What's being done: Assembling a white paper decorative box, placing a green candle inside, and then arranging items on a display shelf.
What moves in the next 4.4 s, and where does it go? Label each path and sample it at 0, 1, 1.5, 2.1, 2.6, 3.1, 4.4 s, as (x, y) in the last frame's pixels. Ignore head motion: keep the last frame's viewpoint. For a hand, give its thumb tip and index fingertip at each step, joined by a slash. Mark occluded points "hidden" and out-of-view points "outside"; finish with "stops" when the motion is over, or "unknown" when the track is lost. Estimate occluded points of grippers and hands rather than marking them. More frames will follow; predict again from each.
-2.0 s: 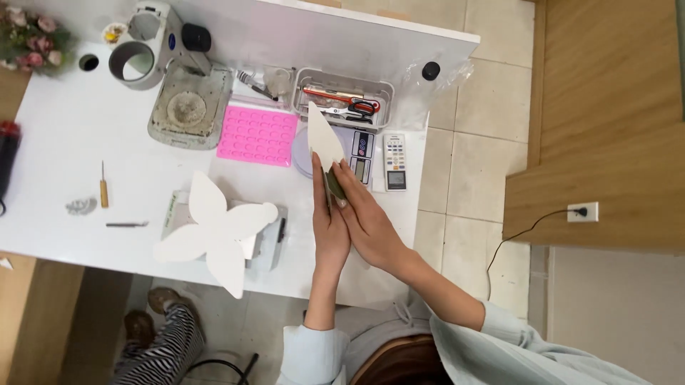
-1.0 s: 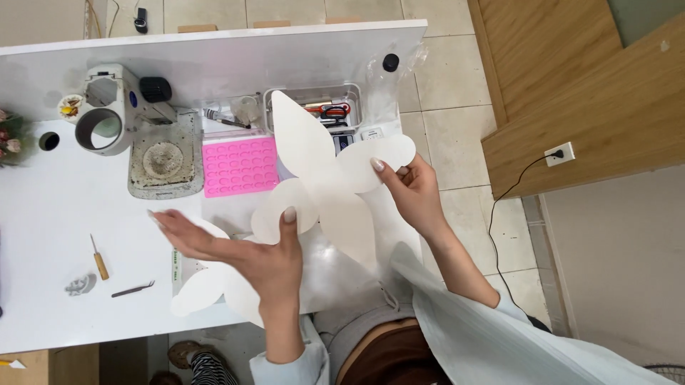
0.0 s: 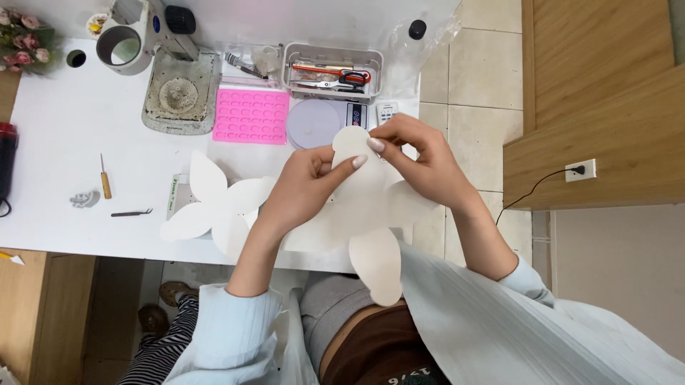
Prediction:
white four-petal paper box cutout: (362, 214) (353, 232) (361, 257) (338, 244) (320, 246) (251, 229) (326, 165)
left hand: (359, 165)/(362, 170) (350, 190)/(350, 170) (373, 229)/(372, 216) (343, 200)/(343, 193) (323, 198)/(324, 193) (192, 194)/(187, 194) (273, 177)/(233, 167)
right hand: (375, 148)/(367, 138) (362, 179)/(358, 175) (387, 219)/(384, 214) (363, 197)/(369, 193) (343, 195)/(349, 191) (383, 177)/(384, 176) (389, 143)/(388, 137)

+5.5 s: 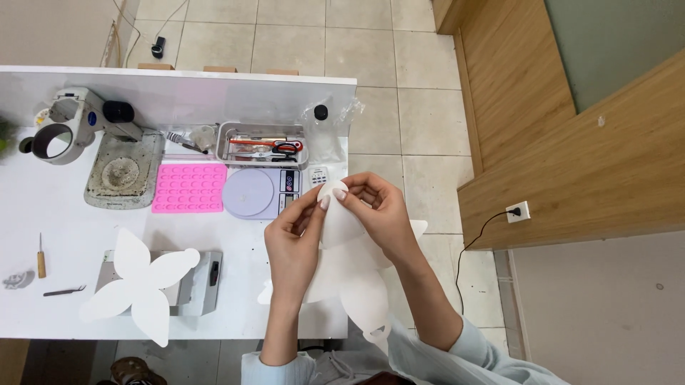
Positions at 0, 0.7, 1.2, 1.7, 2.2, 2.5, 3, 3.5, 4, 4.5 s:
white four-petal paper box cutout: (351, 260) (336, 313) outside outside outside outside outside (221, 346) (217, 342) (231, 322)
left hand: (324, 205)/(322, 185) (321, 249)/(322, 229) (252, 303)/(254, 285) (235, 314)/(239, 299) (240, 322)/(245, 303) (247, 322)/(253, 306) (235, 320)/(238, 319) (185, 293)/(193, 290) (228, 285)/(218, 278) (255, 297)/(255, 291)
right hand: (340, 195)/(339, 187) (341, 238)/(341, 221) (301, 307)/(284, 295) (267, 321)/(259, 311) (251, 326)/(251, 321) (245, 324)/(246, 318) (253, 315)/(257, 310) (290, 263)/(290, 258) (274, 272)/(271, 251) (245, 290)/(240, 284)

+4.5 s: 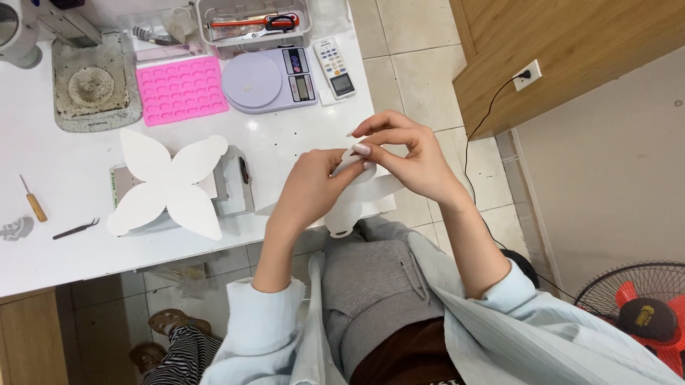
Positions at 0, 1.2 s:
white four-petal paper box cutout: (348, 192) (366, 230)
left hand: (366, 163)/(354, 166) (381, 161)/(370, 187)
right hand: (364, 150)/(356, 146) (430, 154)/(360, 145)

